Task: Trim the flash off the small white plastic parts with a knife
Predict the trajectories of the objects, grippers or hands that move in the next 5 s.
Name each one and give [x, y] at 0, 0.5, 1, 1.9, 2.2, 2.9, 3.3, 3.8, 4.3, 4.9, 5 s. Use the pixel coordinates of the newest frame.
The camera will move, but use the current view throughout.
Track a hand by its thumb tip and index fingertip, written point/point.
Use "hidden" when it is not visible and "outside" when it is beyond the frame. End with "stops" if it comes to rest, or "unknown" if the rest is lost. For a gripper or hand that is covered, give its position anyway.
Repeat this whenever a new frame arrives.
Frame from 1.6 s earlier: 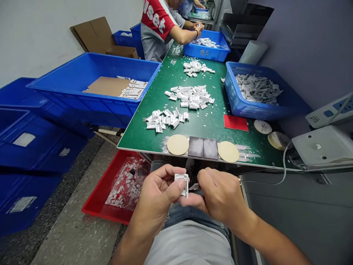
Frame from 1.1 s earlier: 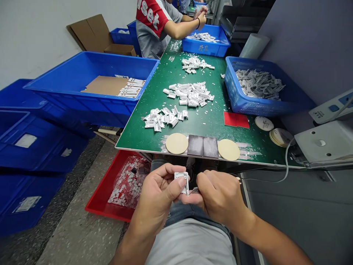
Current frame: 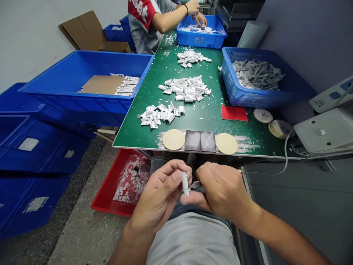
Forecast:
small trimming knife: [196, 185] [195, 180] [195, 184] [237, 196] [237, 191] [205, 188] [192, 185] [192, 183] [193, 184] [204, 184] [204, 183]
small white plastic part: [185, 183] [185, 180] [185, 178] [181, 108] stops
small white plastic part: hidden hidden hidden hidden [176, 91] [186, 174] [180, 178] [178, 180] [180, 180] [185, 176] [187, 186]
left hand: [181, 171]/[185, 171] [183, 169]/[186, 169] [183, 168]/[186, 167] [183, 94]/[181, 92] [177, 94]/[180, 95] [186, 174]/[186, 166] [184, 175]/[180, 170] [183, 177]/[179, 171] [185, 176]/[180, 170] [184, 176]/[184, 169] [182, 176]/[185, 175]
right hand: [183, 200]/[202, 187] [184, 196]/[201, 182] [185, 193]/[201, 186] [230, 201]/[230, 206] [226, 193]/[226, 201] [195, 186]/[194, 188] [182, 202]/[197, 184] [181, 199]/[201, 185] [184, 195]/[202, 187] [190, 185]/[193, 194] [191, 187]/[192, 199]

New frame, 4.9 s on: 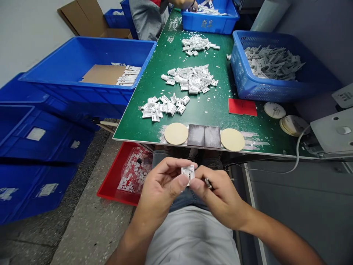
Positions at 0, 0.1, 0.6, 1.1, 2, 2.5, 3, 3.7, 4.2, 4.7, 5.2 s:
small trimming knife: [208, 183] [208, 182] [197, 185] [198, 185] [281, 204] [265, 195] [238, 183] [201, 181] [201, 178] [204, 185] [213, 185]
small white plastic part: [188, 174] [190, 186] [187, 188] [189, 186] [189, 98] stops
small white plastic part: hidden hidden hidden hidden hidden [193, 87] [180, 112] [187, 173] [186, 173] [187, 171] [190, 183]
left hand: [186, 174]/[187, 165] [184, 174]/[188, 172] [185, 172]/[189, 178] [186, 170]/[191, 175] [190, 104]/[189, 104] [201, 92]/[197, 91] [187, 110]/[191, 104] [192, 172]/[192, 163] [192, 171]/[191, 163] [193, 170]/[191, 161] [191, 171]/[195, 176]
right hand: [192, 183]/[196, 192] [194, 186]/[194, 197] [185, 200]/[202, 185] [188, 199]/[204, 187] [314, 214]/[262, 201] [268, 177]/[262, 185] [229, 178]/[226, 183] [190, 199]/[207, 181] [190, 190]/[209, 181] [198, 194]/[204, 189] [201, 195]/[202, 193]

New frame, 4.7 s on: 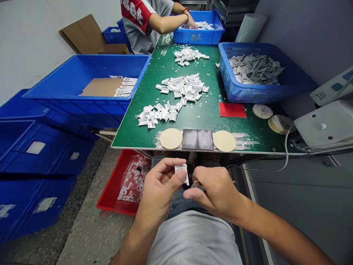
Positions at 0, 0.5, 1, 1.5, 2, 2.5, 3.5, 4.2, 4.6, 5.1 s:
small trimming knife: [196, 184] [203, 184] [195, 184] [196, 187] [233, 187] [245, 185] [196, 181] [193, 183] stops
small white plastic part: [182, 174] [185, 184] [185, 187] [185, 184] [184, 142] [183, 117] stops
small white plastic part: hidden hidden hidden hidden hidden [181, 93] [177, 179] [179, 178] stops
left hand: [185, 171]/[183, 163] [182, 171]/[185, 175] [185, 172]/[189, 176] [186, 170]/[190, 176] [185, 112]/[185, 111] [185, 93]/[182, 97] [116, 183]/[112, 183] [177, 173]/[177, 166] [182, 175]/[179, 171] [183, 174]/[180, 170]
right hand: [188, 192]/[197, 189] [192, 193]/[194, 192] [185, 201]/[203, 186] [188, 199]/[204, 189] [244, 200]/[229, 205] [244, 164]/[237, 169] [184, 176]/[179, 188] [185, 197]/[193, 182] [184, 196]/[200, 184] [184, 195]/[200, 187]

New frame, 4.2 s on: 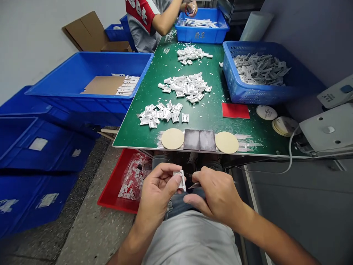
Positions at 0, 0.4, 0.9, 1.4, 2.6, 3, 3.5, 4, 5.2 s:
small trimming knife: [195, 185] [194, 184] [193, 185] [204, 182] [195, 192] [217, 207] [239, 208] [226, 198] hidden
small white plastic part: [180, 180] [182, 182] [182, 181] [188, 179] [187, 188] hidden hidden hidden hidden
small white plastic part: hidden hidden hidden hidden hidden hidden hidden [180, 123] [178, 193]
left hand: [178, 174]/[178, 168] [183, 177]/[180, 173] [184, 176]/[182, 172] [185, 178]/[186, 172] [182, 175]/[188, 183] [204, 121]/[203, 121] [198, 103]/[198, 101] [180, 121]/[185, 118] [177, 193]/[191, 181]
right hand: [186, 200]/[194, 184] [185, 199]/[202, 187] [185, 197]/[202, 189] [191, 186]/[192, 198] [189, 204]/[201, 195] [210, 220]/[213, 212] [232, 213]/[235, 216] [214, 198]/[221, 208] unknown

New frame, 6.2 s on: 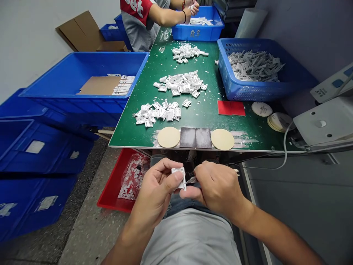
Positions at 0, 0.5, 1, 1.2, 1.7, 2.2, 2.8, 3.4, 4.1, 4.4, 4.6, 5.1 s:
small trimming knife: [192, 180] [193, 179] [194, 181] [194, 183] [201, 183] [209, 191] [188, 182] [188, 181] [211, 183] [236, 179] [236, 172] [211, 176]
small white plastic part: [179, 177] [180, 176] [182, 175] [182, 175] [181, 192] [181, 174] [178, 183] [179, 180] hidden hidden hidden hidden
small white plastic part: [186, 103] [186, 103] [186, 103] [186, 103] [186, 103] [186, 103] [186, 103] [186, 103] [186, 103] [186, 103] [189, 101] [194, 171]
left hand: [183, 172]/[179, 168] [184, 170]/[180, 167] [185, 169]/[181, 165] [185, 168]/[182, 165] [170, 161]/[185, 175] [165, 157]/[177, 155] [174, 162]/[184, 174] [174, 160]/[184, 171] [200, 121]/[196, 125] [190, 105]/[188, 102] [194, 100]/[194, 97] [199, 168]/[196, 160]
right hand: [183, 196]/[199, 184] [185, 194]/[201, 183] [187, 192]/[202, 186] [188, 193]/[201, 188] [187, 189]/[191, 194] [185, 187]/[187, 185] [176, 198]/[193, 183] [181, 192]/[195, 184] [212, 194]/[209, 194] [233, 183]/[227, 191] [233, 175]/[222, 175] [206, 196]/[212, 178]

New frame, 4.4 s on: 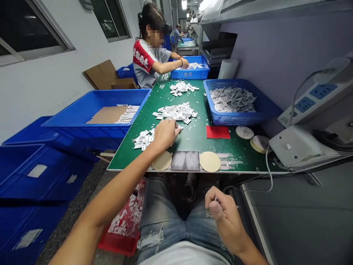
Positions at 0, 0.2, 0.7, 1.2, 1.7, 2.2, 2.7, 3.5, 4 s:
small trimming knife: [215, 199] [216, 193] [191, 196] [185, 196] [186, 200] [188, 204] [176, 198] [189, 205] [225, 214]
small white plastic part: [180, 128] [181, 127] [178, 192] [176, 192] [176, 192] [168, 197] [168, 201] [173, 155] hidden
left hand: [181, 131]/[179, 128] [184, 127]/[184, 124] [180, 188]/[179, 181] [177, 188]/[175, 182] [177, 187]/[175, 181] [165, 184]/[170, 187] [165, 185]/[170, 188] [185, 150]/[185, 154] [191, 120]/[188, 116]
right hand: [210, 202]/[209, 212] [212, 196]/[205, 197] [181, 213]/[194, 198] [174, 211]/[192, 201] [177, 209]/[193, 206] [176, 210]/[177, 213] [162, 214]/[183, 201] [184, 216]/[190, 213] [222, 218]/[222, 221]

